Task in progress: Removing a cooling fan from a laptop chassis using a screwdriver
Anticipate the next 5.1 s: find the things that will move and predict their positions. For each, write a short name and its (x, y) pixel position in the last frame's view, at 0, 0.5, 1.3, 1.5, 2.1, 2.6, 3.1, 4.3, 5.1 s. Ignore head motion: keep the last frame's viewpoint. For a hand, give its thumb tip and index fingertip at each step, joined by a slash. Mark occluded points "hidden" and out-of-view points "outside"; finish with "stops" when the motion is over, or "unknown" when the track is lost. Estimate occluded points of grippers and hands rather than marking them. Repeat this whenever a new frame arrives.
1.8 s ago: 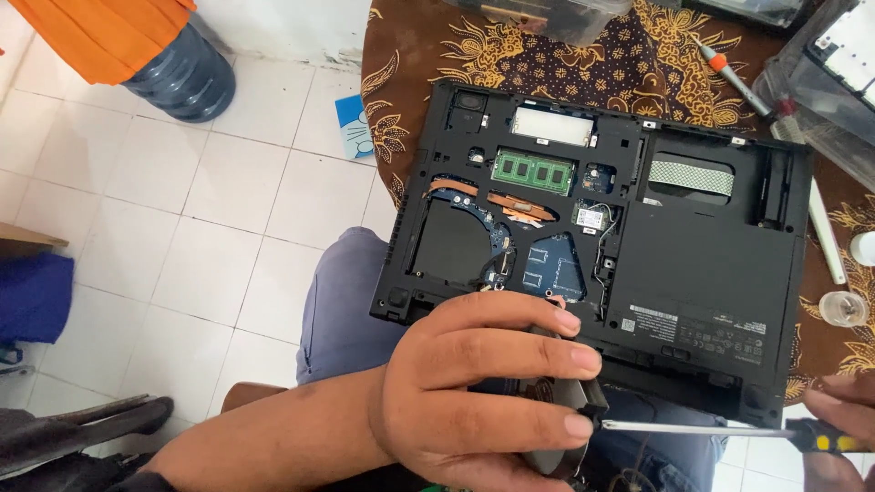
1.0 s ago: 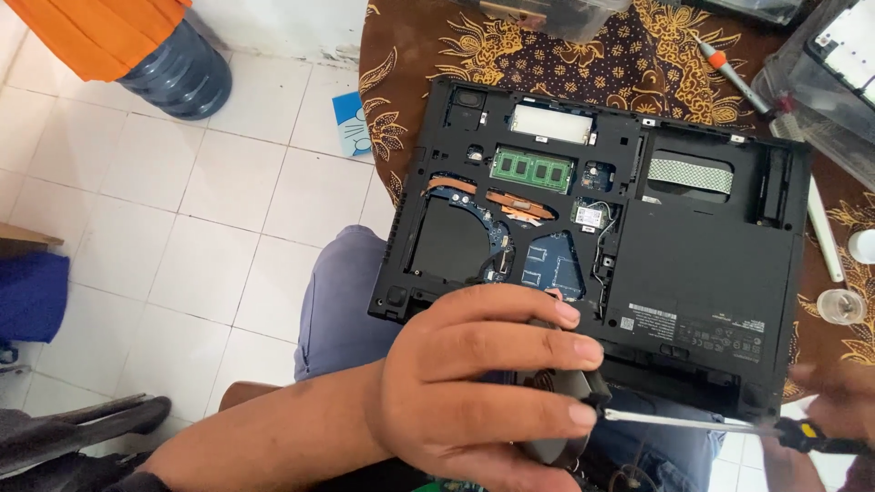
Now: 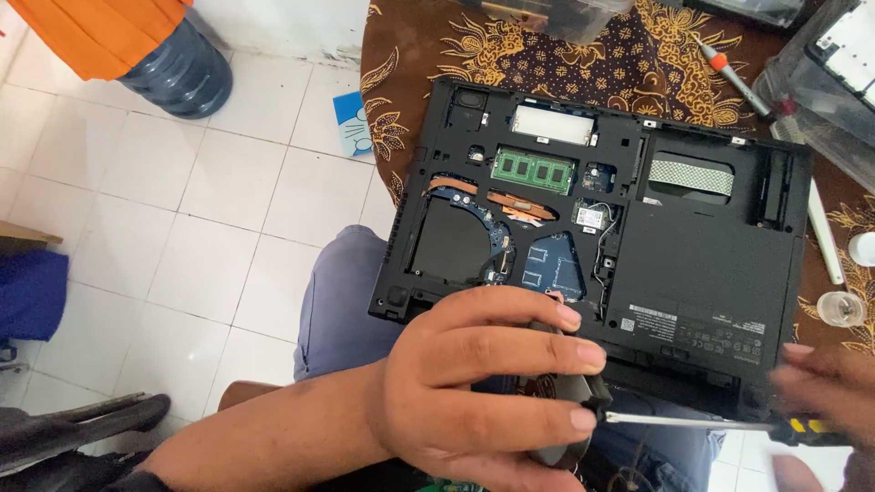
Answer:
black and silver laptop cooling fan: (563, 388) (565, 383) (557, 355) (556, 347) (666, 323) (686, 335) (690, 315) (663, 355) hidden
yellow and black screwdriver: (755, 426) (759, 418) (753, 405) (748, 403) (792, 360) (768, 362) (779, 352) (713, 395) (685, 407)
left hand: (577, 491)/(583, 418) (581, 488)/(585, 411) (582, 471)/(580, 379) (585, 458)/(582, 370) (706, 364)/(700, 299) (735, 373)/(719, 314) (737, 342)/(722, 292) (695, 371)/(706, 322) (711, 320)/(728, 322)
right hand: (774, 447)/(776, 372) (836, 427)/(784, 371) (757, 409)/(792, 369) (769, 397)/(787, 365) (841, 400)/(840, 350) (797, 403)/(809, 372) (814, 392)/(811, 354) (715, 435)/(742, 421) (701, 477)/(695, 448)

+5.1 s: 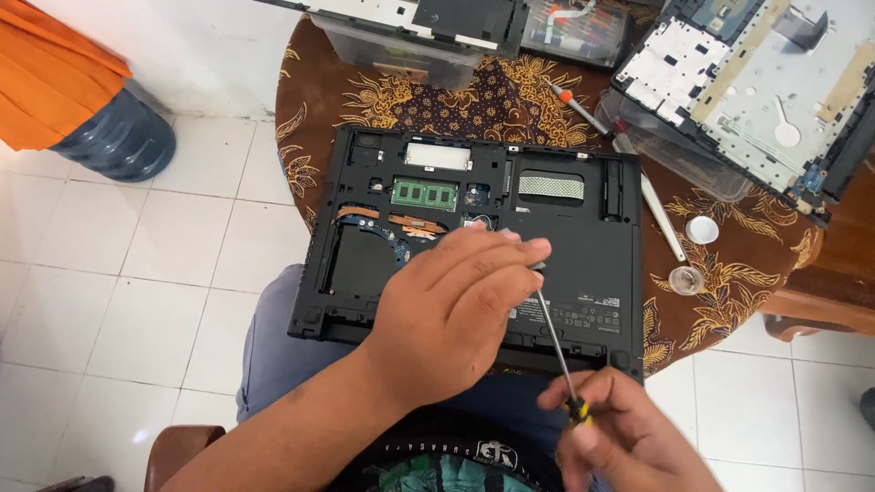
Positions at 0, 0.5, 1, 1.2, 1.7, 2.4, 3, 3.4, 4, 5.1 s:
yellow and black screwdriver: (566, 376) (556, 378) (547, 381) (549, 384) (546, 386) (547, 391) (542, 390) (536, 388) (547, 397) (550, 430)
left hand: (513, 282)/(530, 283) (503, 276)/(528, 280) (508, 275)/(531, 279) (511, 279)/(536, 286) (507, 279)/(525, 284) (505, 287)/(521, 293) (504, 283)/(522, 287) (502, 282)/(520, 286) (496, 307)/(521, 308) (496, 358)/(523, 345)
right hand: (580, 432)/(578, 410) (557, 429)/(545, 416) (554, 420)/(522, 430) (539, 436)/(529, 426) (551, 437)/(515, 438) (554, 439)/(541, 442) (555, 427)/(528, 437) (547, 428)/(515, 434) (544, 446)/(539, 426) (539, 473)/(549, 447)

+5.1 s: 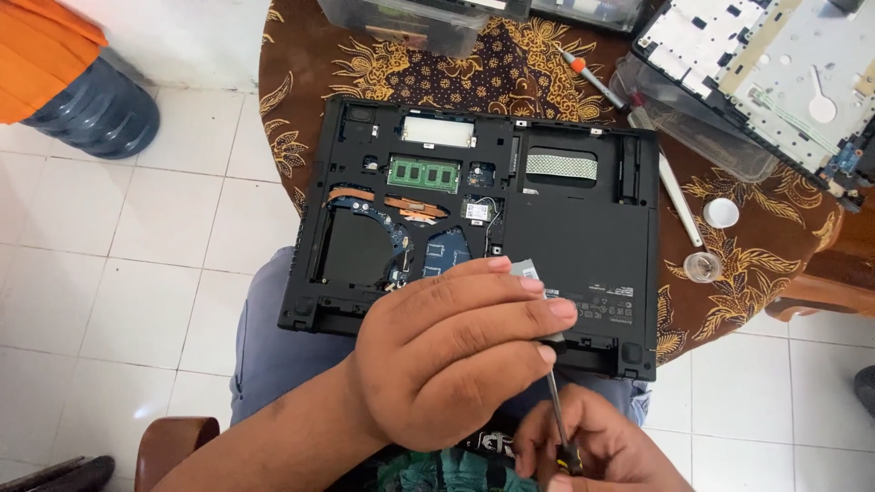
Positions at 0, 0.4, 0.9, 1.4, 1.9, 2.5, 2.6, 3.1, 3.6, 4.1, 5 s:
black and silver laptop cooling fan: (530, 280) (525, 271) (535, 274) (543, 276) (550, 279) (558, 281) (565, 283) (570, 267) (561, 263) (553, 247) (552, 247)
yellow and black screwdriver: (561, 430) (556, 411) (543, 408) (570, 388) (712, 350) (731, 230) (735, 230) (696, 226) (681, 252) (691, 253) (687, 258)
left hand: (513, 370)/(542, 353) (497, 334)/(531, 328) (502, 317)/(532, 315) (523, 295)/(545, 297) (553, 261)/(565, 259) (584, 224)/(594, 248) (593, 228)/(586, 232) (552, 283)/(562, 267) (559, 291)/(600, 241) (594, 279)/(594, 284) (583, 274)/(604, 282)
right hand: (550, 477)/(560, 448) (565, 460)/(538, 451) (553, 437)/(522, 461) (560, 447)/(578, 434) (731, 393)/(768, 363) (731, 220)/(835, 153) (728, 222)/(834, 149) (687, 212)/(813, 183) (740, 238)/(795, 217) (760, 245)/(766, 191) (815, 196)/(688, 230)

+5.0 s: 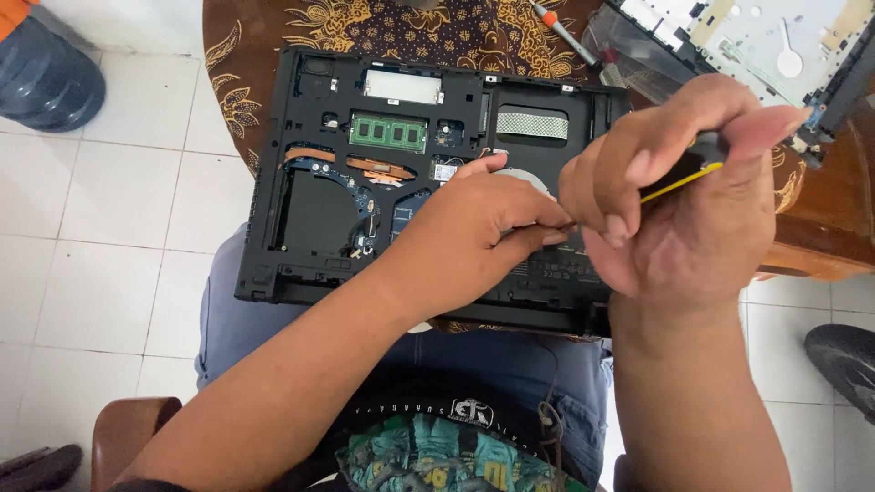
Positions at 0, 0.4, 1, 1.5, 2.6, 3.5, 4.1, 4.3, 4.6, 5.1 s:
yellow and black screwdriver: (649, 195) (648, 192) (676, 185) (674, 174) (668, 162) (639, 180) (642, 177) (630, 175) (646, 170) (642, 162)
left hand: (550, 232)/(571, 239) (561, 238)/(560, 231) (544, 239)/(570, 209) (565, 239)/(565, 242) (562, 243)/(562, 230) (554, 231)/(544, 230) (561, 232)/(542, 228) (563, 234)/(542, 227) (553, 234)/(548, 235) (559, 227)/(542, 228)
right hand: (780, 117)/(652, 166) (783, 116)/(639, 163) (778, 129)/(685, 160) (779, 125)/(704, 127) (783, 109)/(705, 119) (717, 143)/(666, 154) (745, 162)/(736, 87) (665, 154)/(713, 107) (669, 151)/(737, 114) (666, 159)/(760, 105)

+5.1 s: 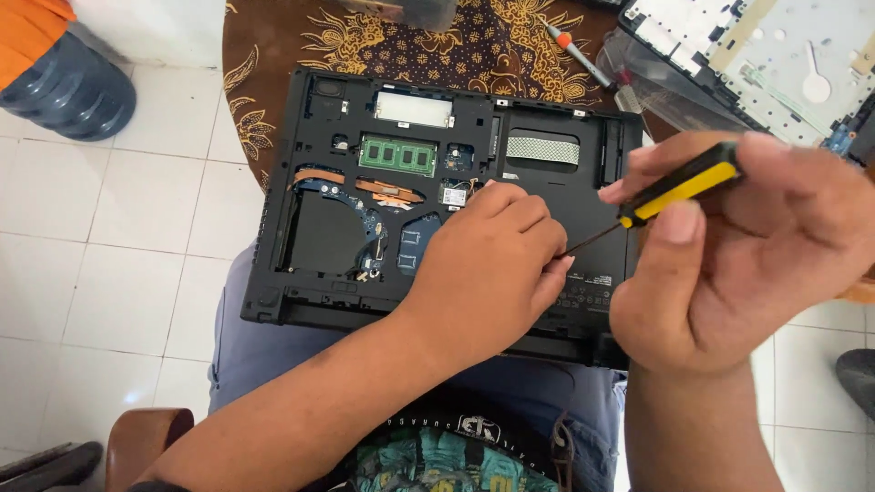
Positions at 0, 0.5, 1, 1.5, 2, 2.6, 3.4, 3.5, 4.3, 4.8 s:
yellow and black screwdriver: (645, 209) (647, 199) (638, 206) (633, 194) (640, 220) (637, 207) (668, 262) (658, 277) (666, 246) (663, 240)
left hand: (565, 259)/(547, 259) (564, 258)/(542, 254) (567, 260)/(539, 250) (542, 272)/(533, 260) (532, 267)/(531, 262) (535, 271)/(532, 261) (542, 285)/(545, 268) (547, 291)/(549, 273) (545, 293)/(549, 278) (552, 283)/(548, 277)
right hand: (671, 206)/(769, 159) (620, 188)/(741, 143) (608, 188)/(716, 128) (627, 175)/(716, 115) (643, 206)/(729, 157) (691, 186)/(749, 137) (742, 252)/(643, 269) (787, 305)/(658, 236) (734, 225)/(711, 210) (765, 217)/(734, 168)

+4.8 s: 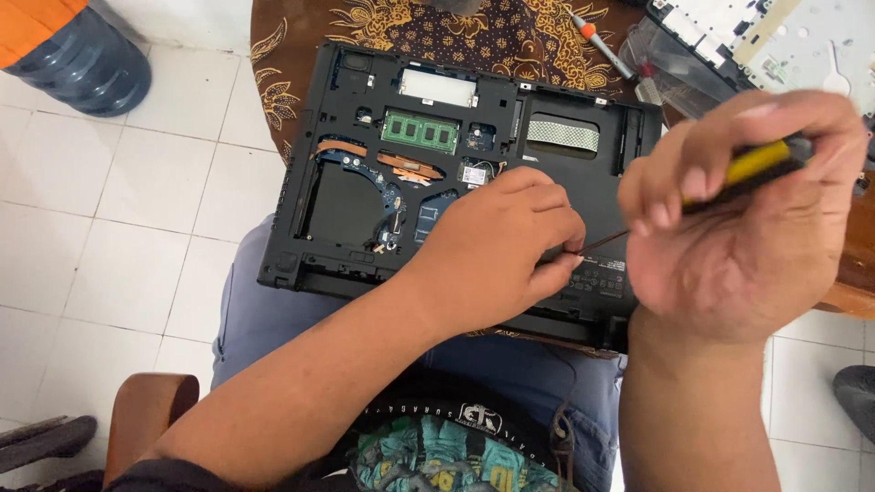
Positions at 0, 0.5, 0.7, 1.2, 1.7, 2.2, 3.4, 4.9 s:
yellow and black screwdriver: (697, 198) (717, 208) (695, 204) (688, 209) (691, 214) (695, 200) (796, 205) (663, 254)
left hand: (571, 258)/(567, 253) (575, 262)/(566, 248) (572, 262)/(569, 251) (579, 259)/(569, 254) (582, 260)/(563, 250) (570, 258)/(565, 255) (575, 258)/(553, 239) (548, 216)/(565, 213)
right hand: (805, 169)/(772, 128) (853, 144)/(798, 155) (815, 166)/(794, 152) (825, 162)/(800, 153) (837, 172)/(789, 171) (808, 166)/(799, 143) outside/(857, 181) (585, 221)/(572, 212)

